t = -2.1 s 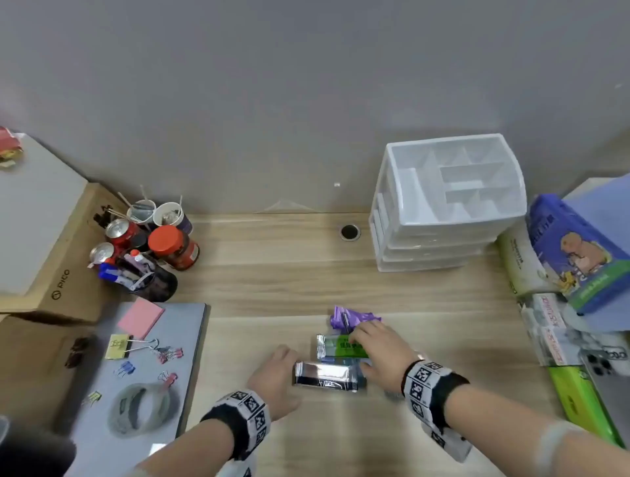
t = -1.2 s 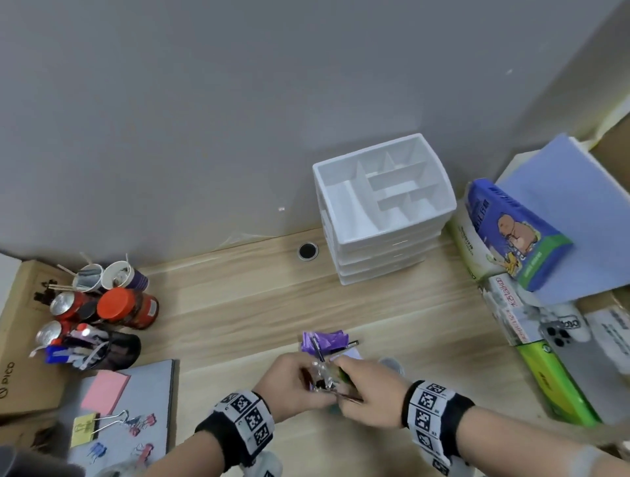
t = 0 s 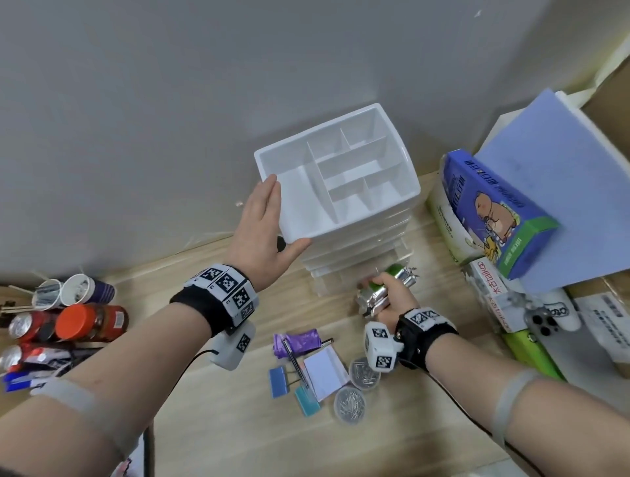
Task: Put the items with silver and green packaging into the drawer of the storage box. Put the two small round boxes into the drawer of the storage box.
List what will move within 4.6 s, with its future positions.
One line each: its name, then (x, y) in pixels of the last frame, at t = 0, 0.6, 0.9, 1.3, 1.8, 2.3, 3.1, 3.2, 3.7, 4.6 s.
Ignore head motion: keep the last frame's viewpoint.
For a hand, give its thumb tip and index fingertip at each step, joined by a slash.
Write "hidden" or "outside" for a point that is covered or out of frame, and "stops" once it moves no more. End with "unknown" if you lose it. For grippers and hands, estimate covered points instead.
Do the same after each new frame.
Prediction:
silver foil packet: (372, 298) (365, 290) (342, 298) (348, 296) (337, 297) (359, 295) hidden hidden hidden hidden
green foil packet: (393, 275) (366, 286) (353, 290) (355, 281) (357, 270) (357, 270) hidden hidden hidden hidden
small round clear box of pins: (349, 404) (349, 404) (349, 404) (349, 404) (349, 404) (349, 404) (349, 404) (349, 404) (346, 409) (409, 330)
clear plastic drawer: (361, 272) (364, 283) (364, 283) (364, 283) (364, 283) (364, 283) (351, 263) (350, 262) (349, 268) (349, 268)
left hand: (307, 236)/(273, 183) (307, 235)/(273, 184) (306, 235)/(273, 184) (306, 235)/(274, 184) (307, 236)/(275, 185) (307, 235)/(274, 184) (306, 235)/(274, 185) (306, 235)/(274, 184) (307, 238)/(280, 188) (354, 241)/(362, 248)
right hand: (368, 283)/(364, 286) (361, 308)/(373, 284) (366, 302)/(358, 289) (372, 283)/(353, 272) (346, 303)/(333, 280) (356, 334)/(374, 338) (350, 295)/(350, 276) (353, 298)/(352, 280) (365, 436)/(337, 393) (407, 353)/(411, 317)

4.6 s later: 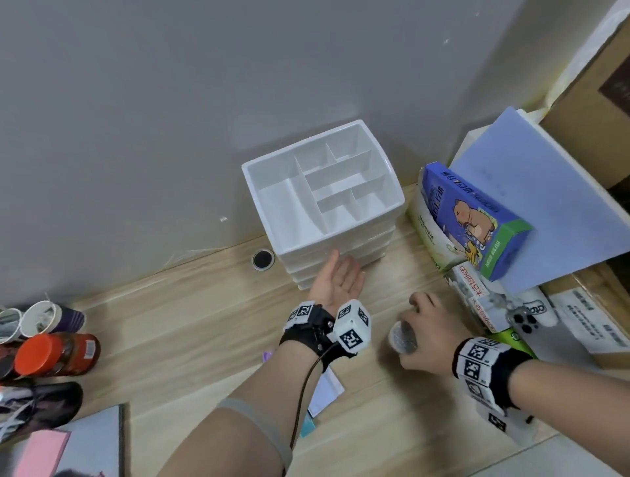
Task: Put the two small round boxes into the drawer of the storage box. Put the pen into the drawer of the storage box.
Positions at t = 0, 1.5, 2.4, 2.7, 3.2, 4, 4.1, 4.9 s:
purple packet: (267, 356) (267, 356) (267, 356) (267, 356) (267, 356) (267, 356) (267, 356) (271, 339)
pale lavender sticky note pad: (326, 390) (326, 390) (326, 390) (326, 390) (326, 390) (326, 390) (310, 392) (349, 402)
small round clear box of pins: (403, 337) (336, 268) (336, 268) (336, 268) (336, 268) hidden hidden hidden
small round clear box of pins: hidden (372, 268) (364, 255) (364, 255) (364, 255) hidden hidden hidden
black and clear pen: (288, 384) (288, 384) (288, 384) (288, 384) (288, 384) (288, 384) (289, 390) (291, 367)
clear plastic drawer: (343, 264) (353, 272) (353, 272) (350, 264) (349, 264) (340, 275) stops
left hand: (343, 251)/(351, 259) (370, 323)/(372, 322) (329, 303)/(284, 290) (328, 309)/(285, 254) (324, 301)/(290, 259) (275, 379)/(280, 376) (273, 393)/(286, 380) (272, 383)/(270, 378)
right hand: (401, 360)/(402, 325) (373, 286)/(376, 288) (380, 277)/(406, 275) (377, 277)/(400, 229) (375, 266)/(380, 222) (334, 371)/(331, 368) (303, 400)/(301, 380) (314, 376)/(304, 358)

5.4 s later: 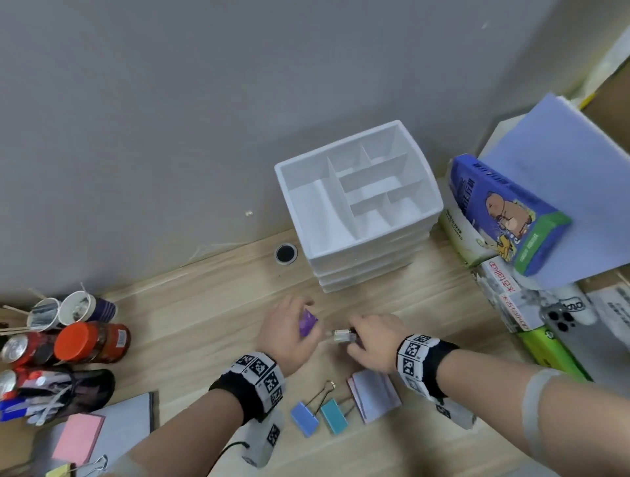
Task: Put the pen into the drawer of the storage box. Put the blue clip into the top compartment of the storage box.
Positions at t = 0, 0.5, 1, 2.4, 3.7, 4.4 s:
purple packet: (307, 322) (301, 336) stops
blue binder clip: (305, 418) (305, 418) (305, 418) (305, 418) hidden (340, 146)
teal binder clip: (334, 416) (334, 416) (334, 416) (334, 416) (324, 350) (353, 124)
black and clear pen: (343, 335) (407, 273) (438, 292) hidden hidden hidden
left hand: (324, 322)/(316, 304) (317, 227)/(300, 220) (318, 221)/(302, 230) (293, 234)/(289, 259) (344, 381)/(329, 326) (306, 132)/(304, 143)
right hand: (349, 341)/(356, 335) (380, 249)/(390, 256) (417, 298)/(427, 308) (367, 335)/(357, 314) (320, 363)/(313, 340) (359, 135)/(377, 122)

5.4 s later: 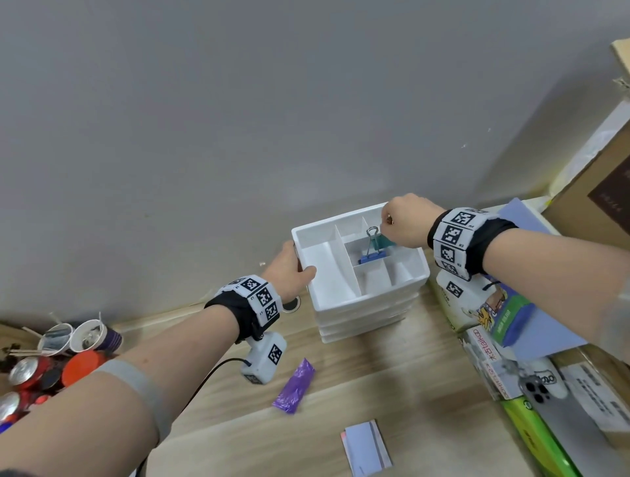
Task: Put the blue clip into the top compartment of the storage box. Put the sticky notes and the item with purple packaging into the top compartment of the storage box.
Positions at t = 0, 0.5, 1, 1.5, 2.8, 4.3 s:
purple packet: (294, 386) (294, 386) (294, 386) (300, 380) (285, 325) (347, 225)
pale lavender sticky note pad: (365, 448) (365, 448) (365, 448) (360, 457) (328, 287) (333, 285)
left hand: (311, 267)/(300, 250) (313, 266)/(309, 252) (283, 354)/(273, 345) (297, 397)/(294, 384) (288, 336)/(289, 334) (313, 272)/(310, 251)
right hand: (389, 224)/(391, 233) (378, 233)/(389, 231) (363, 320)/(365, 309) (371, 462)/(359, 428) (339, 271)/(327, 266) (352, 206)/(359, 200)

